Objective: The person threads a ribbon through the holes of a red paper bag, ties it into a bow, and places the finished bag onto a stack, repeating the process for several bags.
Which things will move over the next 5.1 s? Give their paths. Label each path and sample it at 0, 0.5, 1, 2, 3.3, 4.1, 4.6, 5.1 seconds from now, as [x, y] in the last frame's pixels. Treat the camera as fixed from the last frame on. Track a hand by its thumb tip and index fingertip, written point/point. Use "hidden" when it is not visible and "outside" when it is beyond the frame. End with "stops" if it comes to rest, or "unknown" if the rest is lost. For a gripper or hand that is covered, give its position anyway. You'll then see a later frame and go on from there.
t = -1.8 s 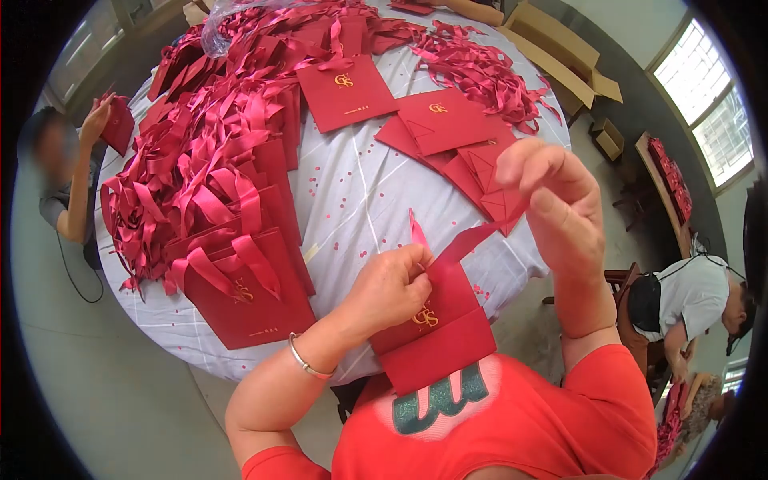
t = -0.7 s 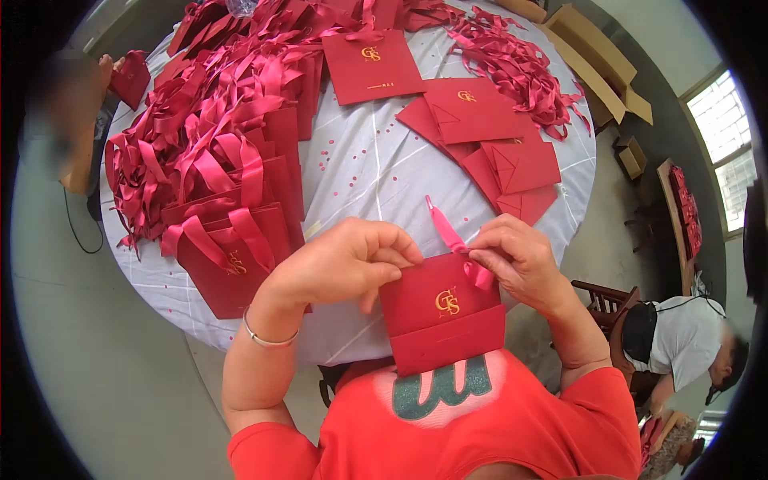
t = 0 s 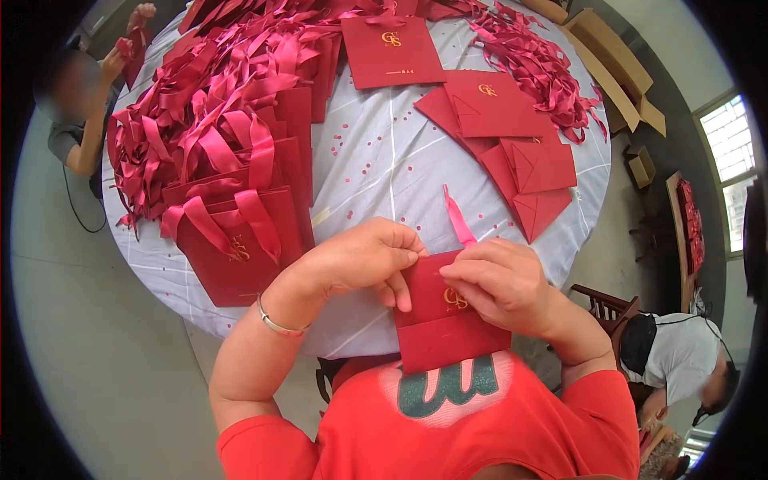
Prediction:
red paper bag with gold logo: [450, 314] [447, 318] [442, 332] [460, 322] [463, 327] [456, 325] stops
pink satin ribbon: [462, 230] [457, 233] [454, 236] [462, 314] [464, 299] [448, 277] stops
left hand: [418, 257]/[425, 266] [410, 257]/[420, 267] [412, 265]/[419, 273] [414, 288]/[404, 288] [415, 300]/[418, 285] [409, 289]/[419, 274] stops
right hand: [456, 282]/[454, 270] [446, 281]/[438, 273] [433, 295]/[432, 286] [425, 278]/[405, 270] [453, 204]/[461, 201] [435, 207]/[437, 205] [436, 208]/[443, 191] [450, 218]/[444, 202]

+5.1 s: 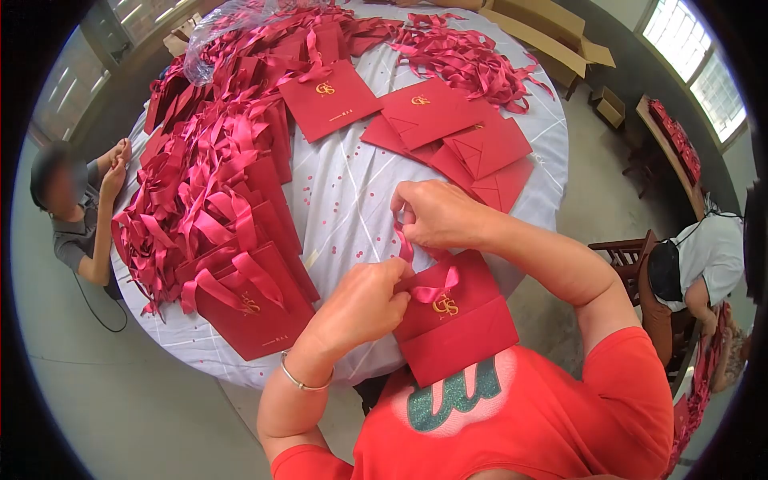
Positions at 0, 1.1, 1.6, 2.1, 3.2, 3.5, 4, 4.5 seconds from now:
pink satin ribbon: [430, 278] [433, 268] [444, 267] [444, 268] [433, 245] [424, 259] [434, 257] [422, 248]
left hand: [400, 292]/[405, 277] [399, 290]/[412, 263] [444, 281]/[437, 260] [444, 278]/[438, 263] [423, 268]/[426, 260] [366, 236]/[364, 238] [411, 263]/[409, 252] [431, 285]/[422, 273]
right hand: [415, 223]/[408, 211] [407, 226]/[407, 216] [416, 230]/[407, 219] [411, 230]/[404, 221] [398, 166]/[400, 167] [469, 234]/[487, 229] [476, 264]/[477, 255] [435, 249]/[449, 246]

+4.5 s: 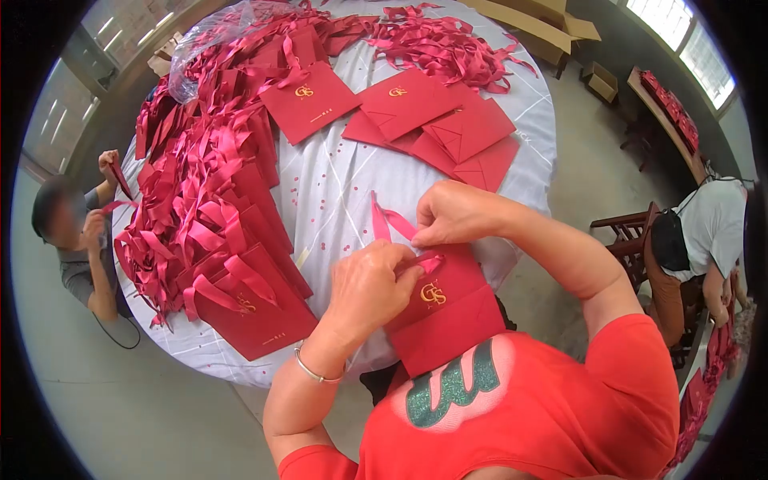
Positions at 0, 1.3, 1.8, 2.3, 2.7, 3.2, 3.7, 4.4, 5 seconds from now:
red paper bag with gold logo: [444, 307] [479, 230] [425, 245] [427, 265] [423, 262] [422, 277] stops
pink satin ribbon: [408, 236] [405, 206] [379, 184] stops
pink satin ribbon: hidden hidden hidden [459, 77] [454, 70] [438, 139] [413, 234] [433, 252] [429, 229]
left hand: [417, 272]/[407, 261] [376, 225]/[373, 215] [341, 213]/[345, 209] [387, 241]/[382, 222] [380, 235]/[376, 220] [389, 220]/[420, 233] [382, 225]/[384, 219] [409, 246]/[403, 225] [384, 224]/[381, 205]
right hand: [420, 236]/[434, 232] [521, 206]/[522, 205] [431, 308]/[408, 293] [461, 80]/[462, 77] [462, 56]/[464, 56] [405, 224]/[421, 216] [429, 276]/[439, 269] [417, 236]/[418, 242] [435, 243]/[435, 235]

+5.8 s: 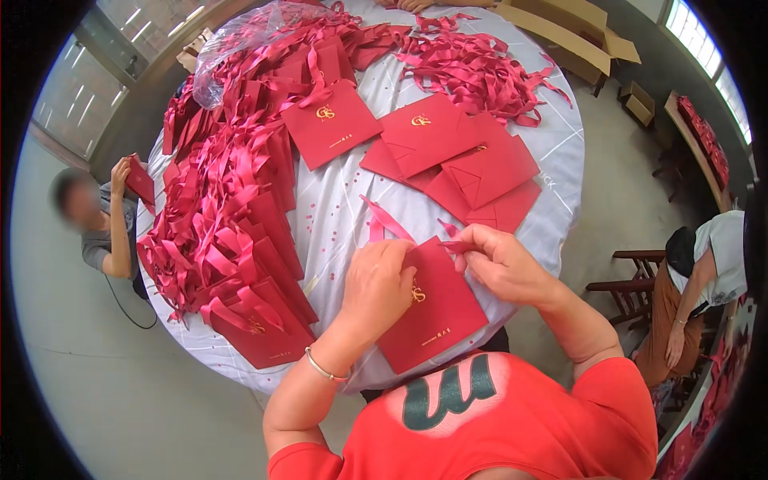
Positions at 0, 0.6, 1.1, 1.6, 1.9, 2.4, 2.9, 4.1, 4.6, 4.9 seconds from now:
red paper bag with gold logo: [430, 307] [427, 311] [431, 311] [428, 309] [429, 312] [427, 311] [428, 314] [433, 320] stops
pink satin ribbon: [455, 245] [425, 252] [438, 238] [449, 225] [451, 227] [449, 227] [448, 225] [480, 278] [461, 275] [459, 272]
left hand: [409, 271]/[410, 249] [402, 275]/[402, 258] [406, 274]/[406, 255] [408, 267]/[410, 250] [413, 270]/[417, 259] [413, 268]/[415, 263] [410, 267]/[412, 259] [425, 278]/[412, 269] stops
right hand: [465, 252]/[452, 252] [442, 254]/[430, 242] [447, 247]/[434, 233] [442, 262]/[445, 252] [445, 266]/[448, 258] [436, 264]/[435, 258] [428, 269]/[428, 263] [423, 269]/[416, 265] [397, 208]/[395, 200] [386, 199]/[389, 189]

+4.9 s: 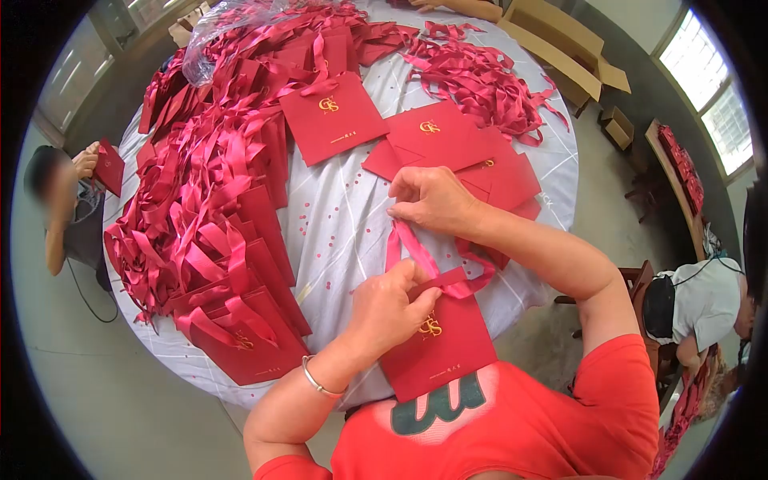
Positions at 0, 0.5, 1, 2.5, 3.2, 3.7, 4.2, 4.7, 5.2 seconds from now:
pink satin ribbon: [464, 287] [454, 284] [476, 289] [453, 280] [425, 267] [436, 262] [424, 265] stops
left hand: [435, 291]/[418, 284] [432, 287]/[420, 277] [427, 286]/[417, 281] [430, 284]/[427, 277] [398, 282]/[409, 260] [380, 294]/[394, 287] [386, 296]/[394, 301] [391, 295]/[399, 300] [397, 290]/[404, 296]
right hand: [394, 206]/[397, 195] [473, 302]/[463, 264] [527, 291]/[525, 275] [504, 196]/[488, 165] [443, 284]/[443, 276] [455, 282]/[456, 274] [439, 300]/[438, 296] [420, 307]/[420, 302] [427, 313]/[420, 311]

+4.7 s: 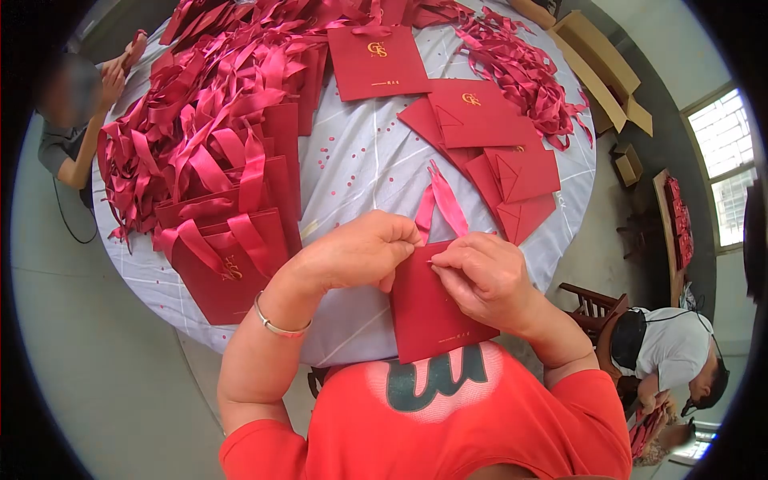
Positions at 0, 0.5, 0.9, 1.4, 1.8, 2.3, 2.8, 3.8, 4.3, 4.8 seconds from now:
red paper bag with gold logo: [443, 302] [443, 304] [444, 303] [443, 306] [443, 306] [449, 313] [467, 301] [478, 305] [459, 303] [451, 303]
pink satin ribbon: [439, 206] [439, 206] [439, 206] [439, 206] [439, 206] [439, 206] [449, 216] [467, 236] [453, 213] [449, 212]
pink satin ribbon: [456, 222] [461, 225] [462, 226] [460, 227] [459, 227] [456, 209] [489, 257] [464, 285] [450, 254] [445, 256]
left hand: [411, 248]/[417, 256] [417, 246]/[422, 254] [424, 247]/[430, 259] [430, 254]/[428, 265] [425, 252]/[428, 259] [420, 254]/[428, 259] [434, 266]/[425, 250] [436, 279]/[424, 263] [414, 272]/[403, 257] [423, 238]/[389, 234]
right hand: [441, 267]/[445, 261] [445, 275]/[443, 270] [464, 270]/[465, 263] [459, 273]/[459, 266] [449, 271]/[451, 266] [441, 271]/[444, 262] [440, 246]/[432, 243] [433, 215]/[429, 199] [451, 143]/[449, 138] [476, 255]/[481, 239]

